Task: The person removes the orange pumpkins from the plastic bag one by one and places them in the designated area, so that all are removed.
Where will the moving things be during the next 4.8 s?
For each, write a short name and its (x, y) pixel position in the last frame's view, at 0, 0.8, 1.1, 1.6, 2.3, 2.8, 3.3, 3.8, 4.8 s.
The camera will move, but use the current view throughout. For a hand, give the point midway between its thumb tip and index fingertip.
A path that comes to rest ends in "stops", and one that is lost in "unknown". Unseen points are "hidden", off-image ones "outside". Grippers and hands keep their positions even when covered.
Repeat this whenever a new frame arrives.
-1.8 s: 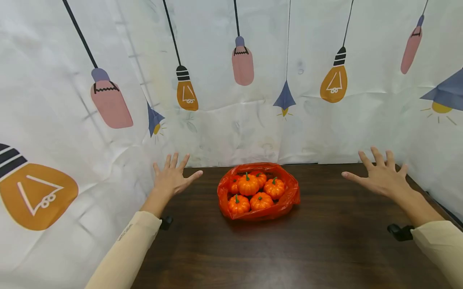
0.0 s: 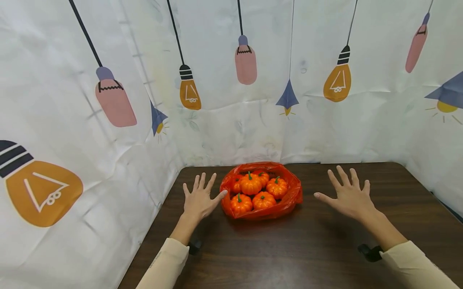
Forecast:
small orange pumpkin: (250, 184) (250, 184) (250, 184) (250, 184) (250, 184) (251, 184) (251, 183) (253, 180) (275, 173)
left hand: (213, 183) (220, 178) (223, 175) (222, 179) stops
right hand: (319, 183) (287, 180) (274, 180) (258, 182) (249, 182) (245, 182) (245, 183) (248, 181) (271, 175)

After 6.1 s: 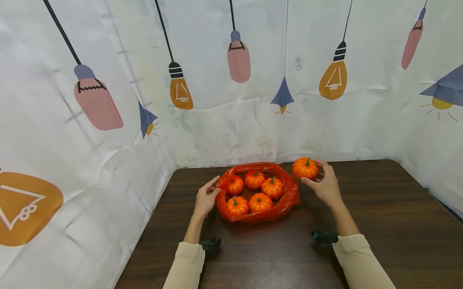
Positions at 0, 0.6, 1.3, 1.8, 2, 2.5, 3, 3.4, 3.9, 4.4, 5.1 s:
small orange pumpkin: (305, 169) (310, 177) (311, 181) (311, 181) (310, 180) (309, 175) stops
right hand: (303, 169) (308, 178) (310, 182) (309, 180) (308, 179) (307, 175) (307, 175) (310, 173) (298, 170) (274, 174) (261, 188)

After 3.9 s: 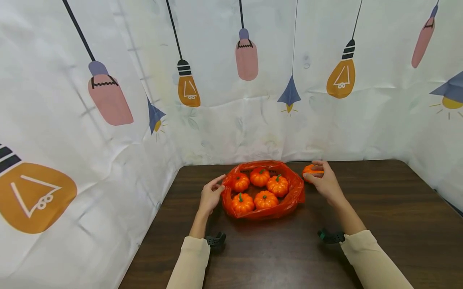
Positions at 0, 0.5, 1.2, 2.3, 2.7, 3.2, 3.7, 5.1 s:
small orange pumpkin: (265, 201) (265, 201) (265, 201) (265, 201) (265, 201) (265, 201) (265, 201) (273, 190)
right hand: (304, 168) (280, 172) (267, 186) (264, 199) (263, 202) (263, 202) (262, 203) (269, 189)

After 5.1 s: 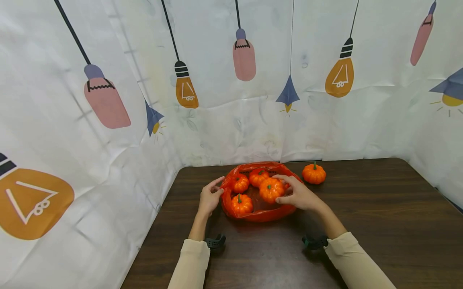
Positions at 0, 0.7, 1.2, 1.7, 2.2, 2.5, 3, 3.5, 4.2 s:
small orange pumpkin: (272, 190) (280, 185) (286, 181) (296, 176) (305, 173) (312, 171) (323, 169) (331, 170) (338, 173)
right hand: (268, 190) (278, 183) (283, 181) (295, 175) (304, 172) (311, 170) (322, 168) (330, 169) (339, 173)

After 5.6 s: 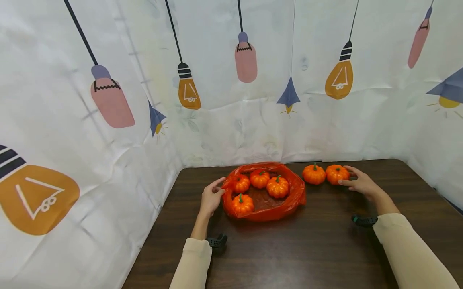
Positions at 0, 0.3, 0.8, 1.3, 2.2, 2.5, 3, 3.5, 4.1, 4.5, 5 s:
right hand: (337, 174) (337, 173) (337, 173) (338, 173) (332, 172) (307, 176) (283, 180) (276, 180) (273, 183) stops

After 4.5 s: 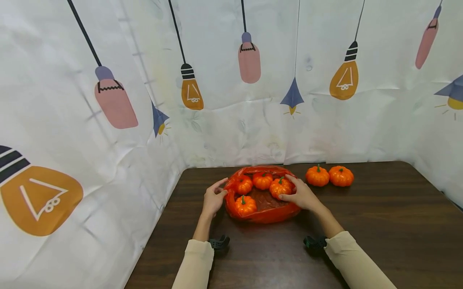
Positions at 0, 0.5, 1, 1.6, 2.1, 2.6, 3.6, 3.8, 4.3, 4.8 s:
small orange pumpkin: (281, 189) (280, 189) (279, 192) (280, 190) (282, 186) (285, 183) (295, 181) (300, 182) (310, 185) (320, 185)
right hand: (276, 187) (275, 188) (274, 190) (274, 189) (276, 185) (280, 183) (290, 180) (295, 181) (307, 184) (316, 182)

